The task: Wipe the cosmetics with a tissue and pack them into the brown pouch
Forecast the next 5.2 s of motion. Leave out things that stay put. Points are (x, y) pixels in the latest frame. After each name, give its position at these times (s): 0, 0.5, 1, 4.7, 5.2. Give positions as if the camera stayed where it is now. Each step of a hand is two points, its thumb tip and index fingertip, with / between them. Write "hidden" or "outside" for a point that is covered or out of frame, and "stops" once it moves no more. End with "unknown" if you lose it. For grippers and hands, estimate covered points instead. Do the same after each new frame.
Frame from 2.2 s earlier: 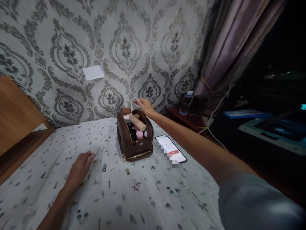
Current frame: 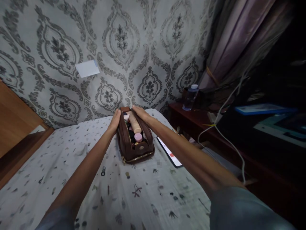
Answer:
left hand: (119, 109)/(119, 107) (122, 112)/(119, 108) (138, 139)/(122, 120) (129, 105)/(129, 102) (129, 116)/(136, 110)

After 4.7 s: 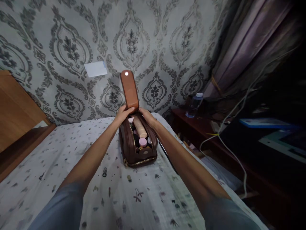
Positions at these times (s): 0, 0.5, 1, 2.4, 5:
left hand: (134, 108)/(134, 105) (134, 119)/(141, 114) (139, 140)/(142, 128) (143, 155)/(142, 135) (135, 108)/(131, 110)
right hand: (138, 108)/(132, 109) (138, 118)/(133, 114) (144, 128)/(138, 122) (140, 147)/(145, 133) (139, 150)/(145, 135)

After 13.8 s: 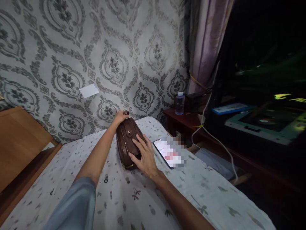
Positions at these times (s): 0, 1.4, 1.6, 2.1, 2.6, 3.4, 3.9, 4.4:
left hand: (129, 116)/(126, 116) (132, 128)/(130, 119) (132, 127)/(129, 118) (135, 143)/(132, 126) (136, 143)/(133, 126) (120, 124)/(121, 122) (119, 119)/(117, 119) (129, 118)/(128, 117)
right hand: (131, 152)/(132, 140) (128, 154)/(134, 136) (129, 153)/(134, 136) (129, 155)/(138, 132) (130, 153)/(135, 136) stops

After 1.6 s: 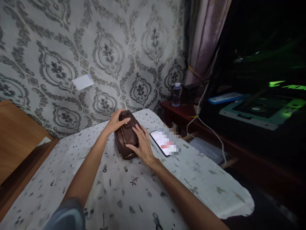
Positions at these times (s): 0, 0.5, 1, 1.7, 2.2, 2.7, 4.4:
left hand: (129, 119)/(126, 110) (133, 134)/(130, 118) (133, 135)/(130, 118) (117, 116)/(118, 114) (116, 112)/(113, 111) (126, 111)/(125, 109) unknown

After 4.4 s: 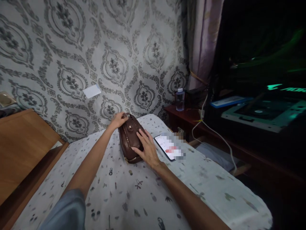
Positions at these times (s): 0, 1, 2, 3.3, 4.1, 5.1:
right hand: (133, 147)/(135, 132) (133, 147)/(135, 132) (135, 146)/(134, 133) (135, 148)/(131, 139) stops

